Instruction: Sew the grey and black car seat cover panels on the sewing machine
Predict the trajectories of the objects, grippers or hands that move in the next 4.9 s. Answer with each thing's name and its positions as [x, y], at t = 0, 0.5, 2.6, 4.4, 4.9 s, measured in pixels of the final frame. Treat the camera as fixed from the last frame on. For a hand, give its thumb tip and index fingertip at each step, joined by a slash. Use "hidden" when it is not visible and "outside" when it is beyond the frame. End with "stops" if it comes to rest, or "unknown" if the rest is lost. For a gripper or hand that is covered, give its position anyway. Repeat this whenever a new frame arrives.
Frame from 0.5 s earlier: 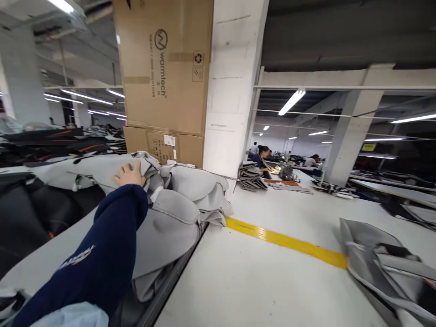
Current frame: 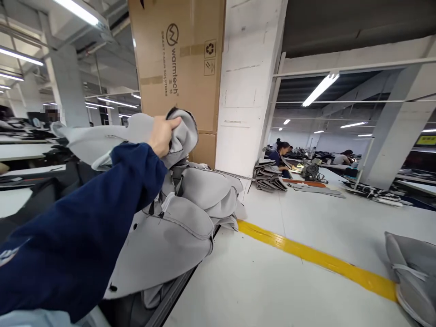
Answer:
grey and black quilted seat cover: [416, 277] [416, 277] outside hidden hidden
light grey seat cover: [129, 138] [106, 228] hidden hidden hidden
left hand: [177, 115]/[177, 120] outside/[141, 294] outside unknown

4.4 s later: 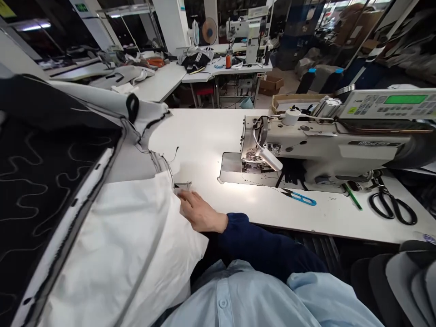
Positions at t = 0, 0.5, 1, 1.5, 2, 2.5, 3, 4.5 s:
grey and black quilted seat cover: [82, 191] [139, 185] [154, 180] [165, 168] [171, 172] [172, 165] [172, 168] [183, 159]
right hand: [185, 216]/[174, 201] [186, 184]/[192, 190] [214, 217]/[210, 202] [243, 191]/[236, 184] [250, 169]/[249, 173] [236, 189]/[235, 178] [235, 188]/[232, 188] [240, 179]/[241, 183]

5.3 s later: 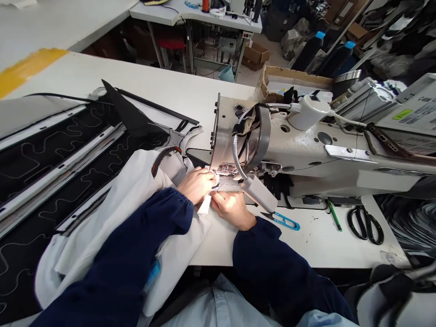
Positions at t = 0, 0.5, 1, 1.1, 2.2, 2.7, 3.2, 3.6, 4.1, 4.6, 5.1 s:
grey and black quilted seat cover: [92, 173] [96, 174] [98, 171] [97, 170] [103, 168] [102, 170] [57, 177] [68, 176] [72, 176] [89, 165] [101, 165]
left hand: [212, 186]/[211, 187] [209, 186]/[208, 191] [207, 188]/[205, 194] [209, 187]/[205, 195] [217, 186]/[202, 196] [217, 190]/[213, 198] [248, 262]/[245, 257] [195, 189]/[195, 181] [212, 198]/[207, 201] [203, 215]/[204, 215] [206, 169]/[206, 170]
right hand: [213, 196]/[213, 199] [238, 200]/[234, 201] [233, 200]/[230, 205] [230, 202]/[228, 206] [261, 197]/[251, 196] unknown

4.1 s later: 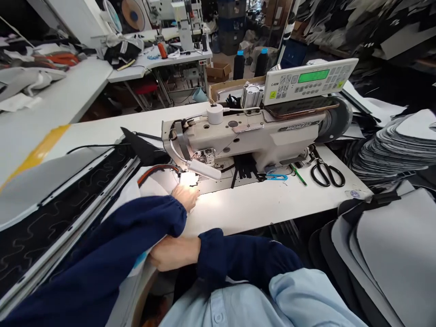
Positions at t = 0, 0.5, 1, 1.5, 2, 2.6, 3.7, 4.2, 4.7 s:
grey and black quilted seat cover: [92, 200] [101, 191] [109, 191] [102, 200] [94, 209] [104, 199] [109, 198] stops
left hand: [197, 194]/[195, 198] [188, 206]/[192, 207] [187, 174]/[189, 176] [186, 172]/[191, 172] [185, 177]/[190, 178] [178, 175]/[181, 174] [191, 188]/[197, 188] [189, 178]/[194, 179] [194, 185]/[198, 186]

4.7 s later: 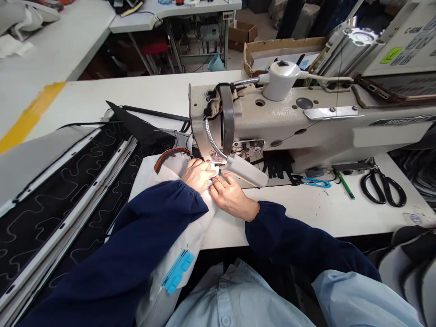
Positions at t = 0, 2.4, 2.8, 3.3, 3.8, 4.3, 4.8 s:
grey and black quilted seat cover: [106, 186] [99, 171] [103, 172] [110, 181] [114, 184] [114, 180] [114, 180]
left hand: [211, 176]/[214, 177] [213, 183]/[213, 183] [196, 169]/[196, 170] [205, 184]/[209, 180] [210, 184]/[207, 186] [211, 177]/[211, 180] [205, 178]/[209, 180]
right hand: [214, 191]/[211, 189] [193, 203]/[195, 207] [200, 193]/[197, 190] [216, 201]/[212, 205] [213, 197]/[213, 201] [217, 187]/[214, 191] [217, 191]/[212, 191]

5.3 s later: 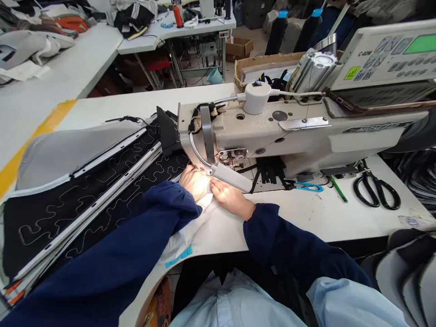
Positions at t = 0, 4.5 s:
grey and black quilted seat cover: [112, 186] [90, 221]
left hand: [208, 181]/[210, 185] [189, 202]/[186, 210]
right hand: [218, 190]/[209, 188] [133, 306]/[142, 281]

